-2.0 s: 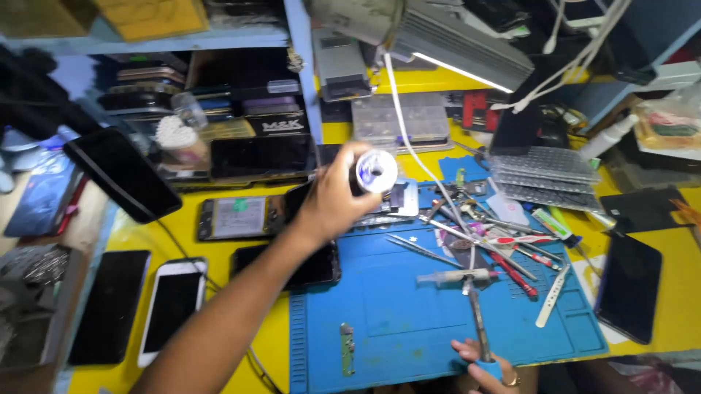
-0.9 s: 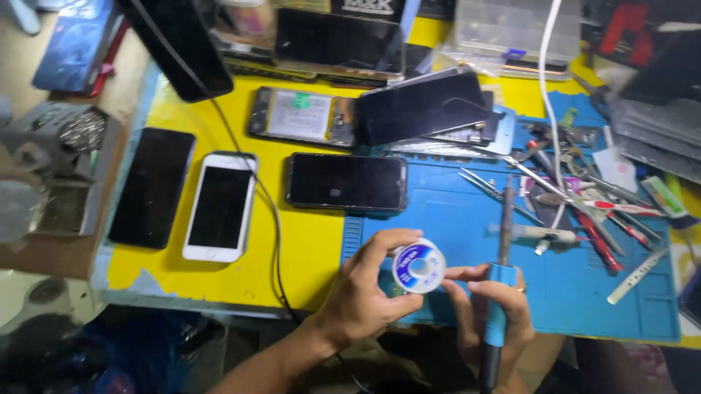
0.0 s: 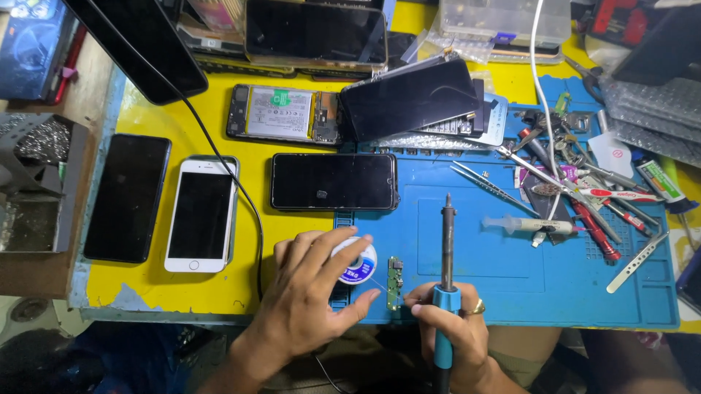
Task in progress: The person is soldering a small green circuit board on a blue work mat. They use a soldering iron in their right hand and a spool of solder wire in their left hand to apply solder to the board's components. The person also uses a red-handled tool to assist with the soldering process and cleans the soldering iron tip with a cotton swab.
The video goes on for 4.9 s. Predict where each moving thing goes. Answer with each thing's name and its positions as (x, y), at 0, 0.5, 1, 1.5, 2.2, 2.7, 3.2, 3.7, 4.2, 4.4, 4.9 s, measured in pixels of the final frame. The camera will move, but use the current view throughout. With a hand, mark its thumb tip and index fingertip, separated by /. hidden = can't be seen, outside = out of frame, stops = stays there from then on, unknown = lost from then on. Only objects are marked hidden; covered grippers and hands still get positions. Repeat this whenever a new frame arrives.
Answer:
white and blue solder wire spool: (354, 260) (351, 263) (360, 274) (389, 325) (399, 320) (396, 325) (392, 315) (390, 306) (415, 313) (424, 326) (424, 351)
blue-handled soldering iron: (446, 293) (447, 293) (470, 318) (478, 290) (488, 313) (510, 304) (502, 310) (531, 297) (532, 284) (530, 295) (515, 286)
left hand: (377, 295)/(368, 240) (360, 281)/(350, 237) (368, 304)/(358, 246) (367, 347)/(413, 293) (404, 334)/(425, 292) (397, 338)/(425, 301) (388, 336)/(415, 286) (387, 326)/(415, 284) (418, 341)/(428, 300) (423, 349)/(438, 309) (429, 380)/(444, 319)
right hand: (422, 307)/(416, 305) (421, 307)/(418, 304) (439, 354)/(444, 334) (436, 307)/(447, 308) (436, 334)/(459, 341) (466, 334)/(495, 341) (443, 331)/(480, 339) (474, 335)/(522, 337) (461, 324)/(515, 312) (462, 321)/(509, 327) (457, 318)/(500, 318)

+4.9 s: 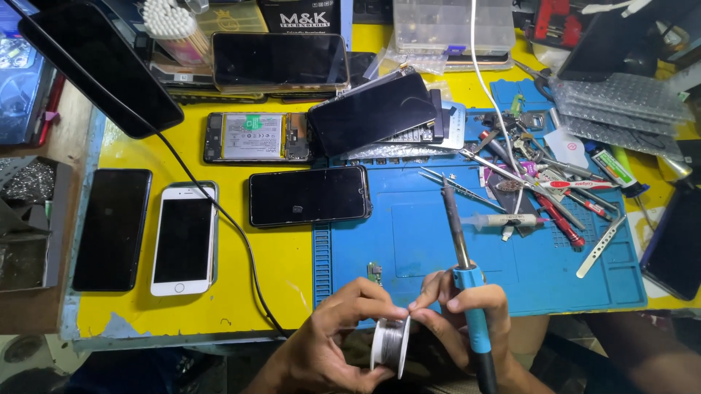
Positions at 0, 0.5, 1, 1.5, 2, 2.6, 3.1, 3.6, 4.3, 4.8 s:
white and blue solder wire spool: (390, 345) (395, 334) (389, 351) (361, 307) (304, 280) (285, 254) stops
blue-handled soldering iron: (468, 276) (463, 278) (428, 279) (430, 302) (443, 313) (443, 314) (471, 325) (444, 332) (445, 337) (435, 335)
left hand: (394, 371)/(402, 312) (384, 349)/(401, 314) (375, 359)/(395, 346) (351, 300)/(355, 295) (300, 301)/(323, 253) (363, 293)/(364, 286) (354, 278)/(350, 275) (364, 278)/(355, 283) (361, 270)/(352, 282) (362, 278)/(350, 283)
right hand: (420, 311)/(454, 307) (416, 322)/(448, 309) (399, 325)/(419, 311) (379, 343)/(412, 330) (421, 341)/(417, 319) (420, 345)/(411, 328) (491, 331)/(454, 319) (454, 336)/(448, 336) (455, 347)/(450, 339) (444, 344)/(443, 337)

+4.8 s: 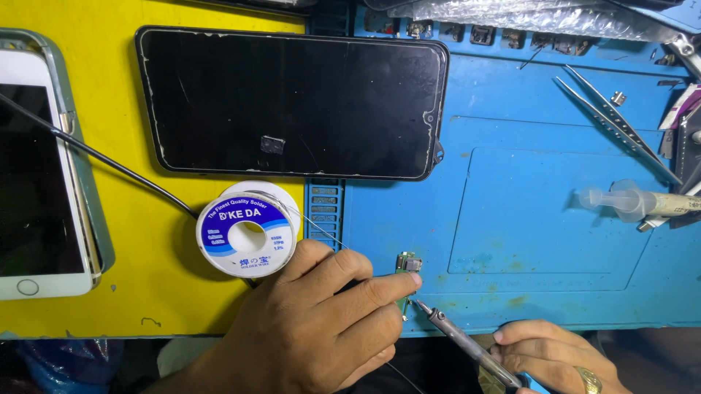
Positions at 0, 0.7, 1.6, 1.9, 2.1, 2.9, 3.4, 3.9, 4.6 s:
right hand: (506, 392)/(496, 364) (501, 376)/(493, 358) (500, 381)/(496, 359) (509, 380)/(497, 363) (510, 379)/(498, 360) (503, 384)/(496, 362) (505, 385)/(494, 356) (507, 371)/(495, 362) (511, 376)/(498, 361)

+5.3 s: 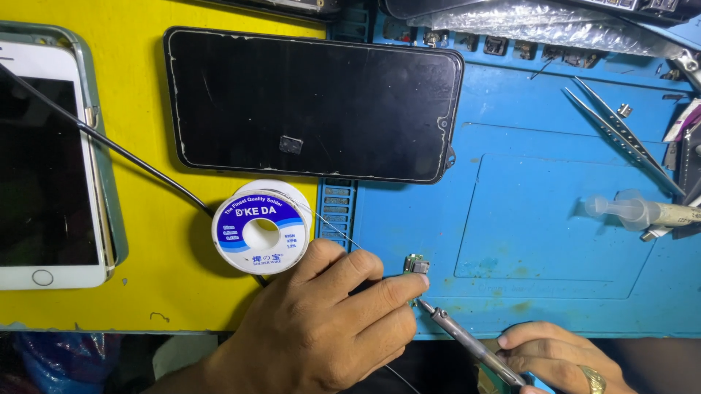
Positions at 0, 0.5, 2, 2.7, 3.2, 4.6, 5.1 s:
blue-handled soldering iron: (491, 360) (499, 368) outside outside outside (502, 370) (496, 363)
red precision screwdriver: hidden hidden hidden hidden (339, 327) (370, 354) (366, 342)
left hand: (418, 301)/(393, 321) (410, 316)/(386, 329) outside unknown
right hand: (516, 382)/(504, 369) (516, 388)/(506, 383) outside outside outside (521, 390)/(510, 385) (516, 387)/(511, 382)

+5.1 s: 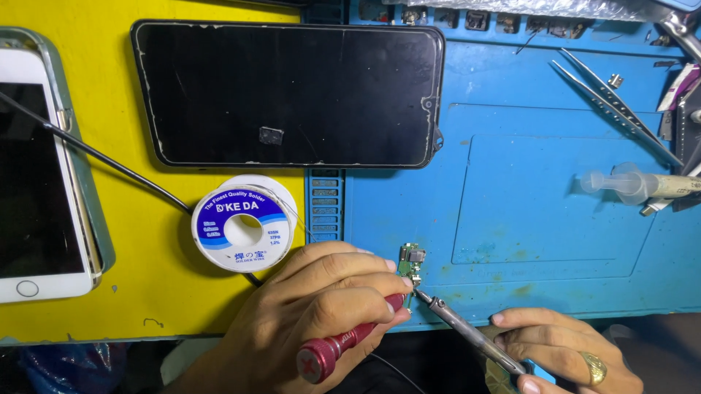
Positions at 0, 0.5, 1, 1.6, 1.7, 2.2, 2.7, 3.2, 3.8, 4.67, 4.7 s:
left hand: (401, 319)/(388, 309) (397, 321)/(383, 305) (396, 325)/(384, 304) (396, 328)/(389, 294) (396, 330)/(389, 295) (397, 329)/(387, 295) (395, 327)/(384, 302) (396, 331)/(384, 303) (396, 329)/(388, 295) (396, 326)/(380, 301) (395, 325)/(380, 302)

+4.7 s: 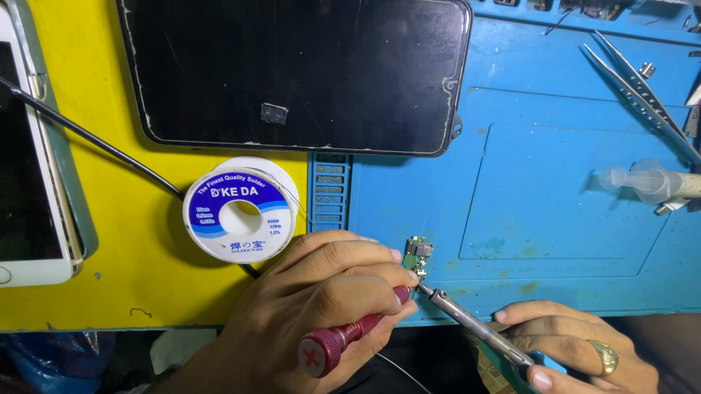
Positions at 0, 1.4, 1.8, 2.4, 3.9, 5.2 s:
blue-handled soldering iron: (499, 344) (503, 344) (506, 343) (507, 347) (510, 348) (593, 393)
red precision screwdriver: (357, 327) (356, 328) (357, 329) (356, 330) (356, 330) (365, 346)
left hand: (405, 322)/(394, 299) (412, 321)/(393, 302) (410, 322)/(392, 304) (411, 325)/(395, 303) (413, 320)/(396, 304) (390, 372)/(394, 358)
right hand: (527, 364)/(516, 360) (530, 370)/(521, 351) (532, 372)/(526, 352) (535, 366)/(524, 359) (537, 377)/(531, 353) outside/(609, 392)

